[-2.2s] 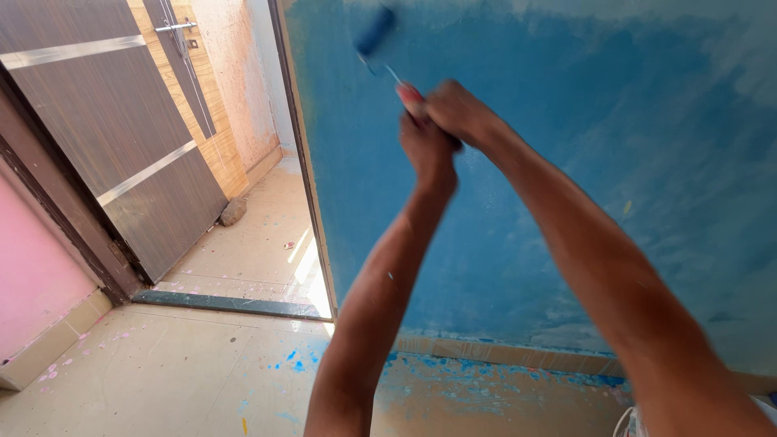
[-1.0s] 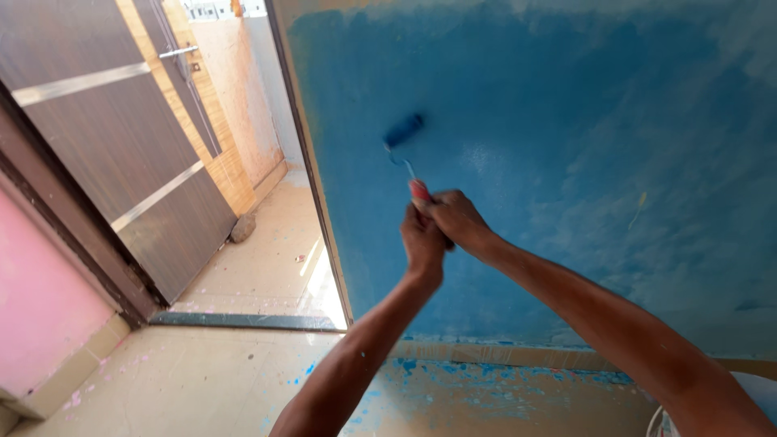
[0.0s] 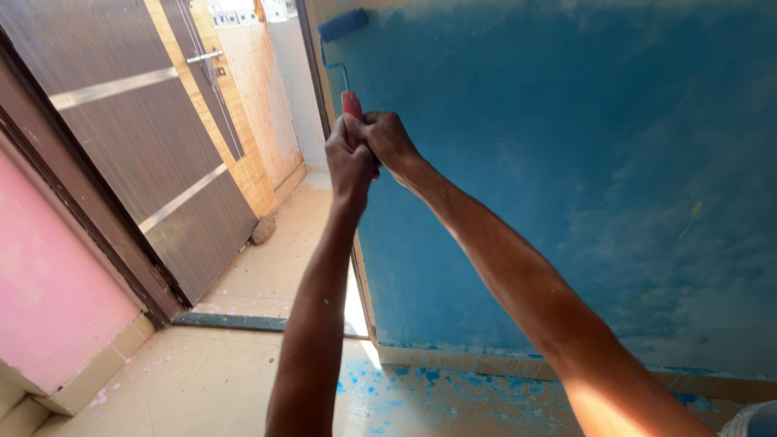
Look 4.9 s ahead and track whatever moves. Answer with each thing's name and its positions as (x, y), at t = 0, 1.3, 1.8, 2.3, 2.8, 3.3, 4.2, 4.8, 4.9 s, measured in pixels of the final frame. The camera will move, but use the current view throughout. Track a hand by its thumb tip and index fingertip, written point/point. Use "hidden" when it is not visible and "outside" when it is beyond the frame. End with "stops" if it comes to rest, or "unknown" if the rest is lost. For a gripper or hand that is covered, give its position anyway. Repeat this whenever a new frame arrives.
small blue paint roller with red handle: (344, 67) (332, 132) (339, 128) (371, 295) (371, 202) (415, 186) (397, 165) (479, 248) (484, 253)
left hand: (364, 145)/(367, 129) (340, 193)/(342, 176) (340, 198)/(340, 171) (374, 338)/(370, 314) (352, 259)/(354, 230) (384, 239)/(391, 209) (426, 224)/(414, 203) (515, 291)/(499, 273) (517, 294)/(502, 276)
right hand: (350, 121)/(354, 145) (331, 182)/(331, 183) (336, 177)/(334, 186) (365, 328)/(364, 338) (354, 247)/(350, 259) (390, 229)/(382, 221) (412, 217)/(410, 221) (499, 289)/(506, 297) (500, 292)/(506, 301)

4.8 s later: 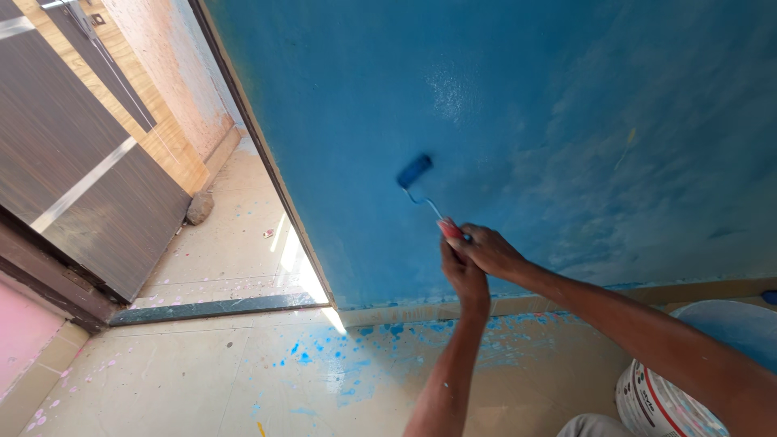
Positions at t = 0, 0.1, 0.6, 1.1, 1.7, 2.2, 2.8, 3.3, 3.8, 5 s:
small blue paint roller with red handle: (427, 200) (433, 205) (312, 88) (464, 176) (395, 116) (385, 203) (423, 158) (432, 175) (353, 188) (446, 187)
left hand: (465, 240)/(449, 224) (468, 243)/(452, 227) (385, 112)/(370, 105) (499, 229)/(485, 208) (380, 185)/(379, 156) (398, 255)/(389, 231) (472, 197)/(459, 182) (471, 216)/(464, 203) (353, 239)/(348, 217) (467, 233)/(457, 214)
right hand: (451, 240)/(458, 245) (452, 243)/(459, 249) (354, 121)/(375, 136) (484, 219)/(479, 222) (383, 171)/(370, 172) (389, 247)/(383, 252) (455, 198)/(469, 210) (457, 219)/(462, 231) (344, 235)/(337, 237) (454, 228)/(449, 235)

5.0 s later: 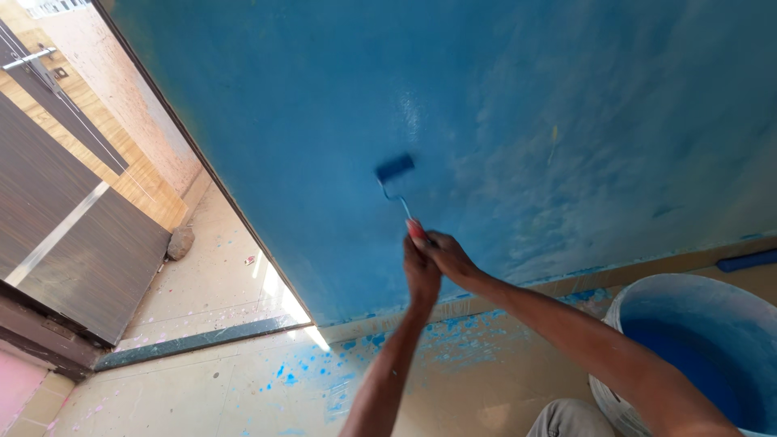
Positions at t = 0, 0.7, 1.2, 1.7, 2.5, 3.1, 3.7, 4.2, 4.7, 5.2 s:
small blue paint roller with red handle: (402, 198) (379, 178) (367, 166) (422, 79) (467, 52) (474, 125) (460, 202) (480, 128) (462, 155) (484, 238)
left hand: (426, 239)/(416, 222) (389, 224)/(384, 211) (370, 221)/(367, 206) (391, 149)/(390, 136) (449, 126)/(445, 114) (486, 178)/(475, 160) (468, 242)/(459, 227) (476, 188)/(468, 166) (473, 208)/(467, 187) (515, 270)/(504, 263)
right hand: (412, 235)/(411, 243) (384, 221)/(374, 223) (362, 210)/(353, 219) (399, 121)/(378, 139) (452, 106)/(429, 123) (480, 170)/(467, 172) (461, 239)/(448, 242) (478, 178)/(461, 176) (467, 201)/(458, 208) (495, 268)/(494, 277)

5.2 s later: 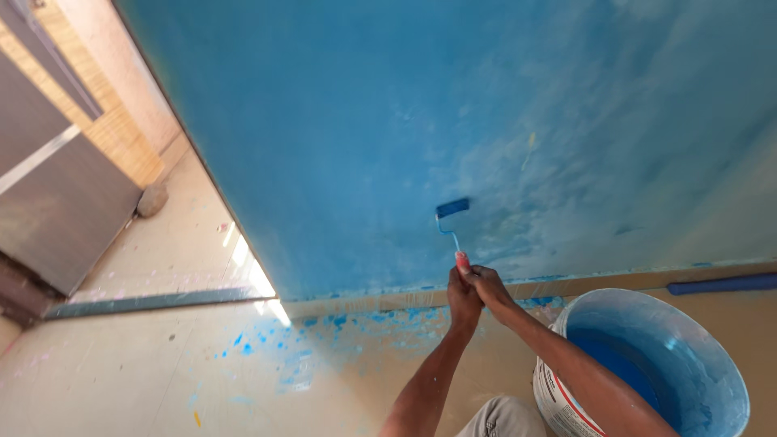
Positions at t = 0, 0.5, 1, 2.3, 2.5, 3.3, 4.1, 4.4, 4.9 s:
small blue paint roller with red handle: (454, 233) (432, 182) (411, 205) (374, 267) (374, 203) (349, 224) (284, 245) (303, 298) (293, 285)
left hand: (479, 268)/(470, 260) (463, 221)/(456, 210) (449, 236)/(447, 228) (379, 293)/(374, 279) (374, 246)/(369, 230) (355, 264)/(353, 253) (295, 291)/(292, 272) (308, 335)/(304, 317) (298, 325)/(294, 308)
right hand: (461, 264)/(459, 272) (450, 221)/(448, 223) (434, 238)/(439, 246) (368, 295)/(363, 299) (369, 243)/(364, 251) (352, 262)/(351, 270) (287, 283)/(291, 296) (298, 329)/(299, 341) (291, 319)/(293, 332)

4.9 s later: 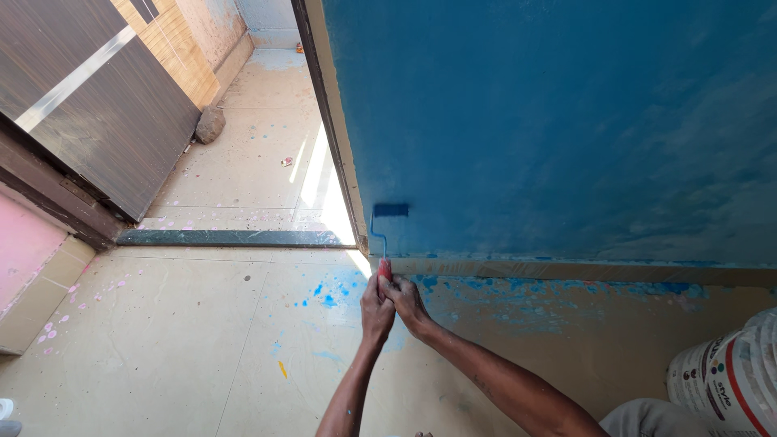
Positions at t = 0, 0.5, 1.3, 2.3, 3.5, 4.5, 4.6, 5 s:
small blue paint roller with red handle: (385, 238) (371, 225) (391, 243) (392, 234) (392, 262) (412, 203) (421, 223) (405, 195)
left hand: (391, 284)/(384, 264) (379, 273)/(373, 254) (401, 300)/(378, 276) (406, 285)/(384, 262) (398, 310)/(384, 291) (430, 255)/(411, 236) (440, 268)/(425, 249) (444, 234)/(425, 217)
right hand: (382, 277)/(381, 290) (374, 272)/(370, 280) (387, 284)/(382, 283) (389, 272)/(387, 271) (385, 294)/(382, 299) (416, 248)/(419, 247) (423, 261)/(430, 259) (425, 235)/(432, 232)

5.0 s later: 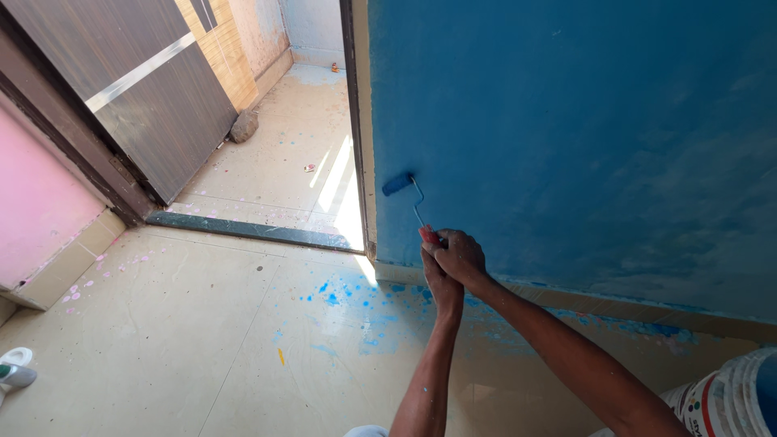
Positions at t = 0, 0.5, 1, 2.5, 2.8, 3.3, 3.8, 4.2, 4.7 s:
small blue paint roller with red handle: (415, 208) (414, 191) (415, 196) (401, 95) (407, 174) (424, 130) (442, 187) (462, 233) (420, 193)
left hand: (447, 246)/(431, 229) (438, 241)/(419, 221) (417, 252)/(406, 232) (386, 184)/(372, 143) (409, 235)/(403, 211) (477, 190)/(455, 175) (468, 242)/(456, 224) (489, 280)/(472, 263) (433, 252)/(419, 229)
right hand: (430, 247)/(437, 246) (421, 232)/(426, 241) (407, 238)/(405, 245) (383, 150)/(381, 161) (397, 216)/(403, 228) (441, 183)/(449, 187) (443, 232)/(452, 240) (462, 270)/(469, 280) (412, 233)/(419, 240)

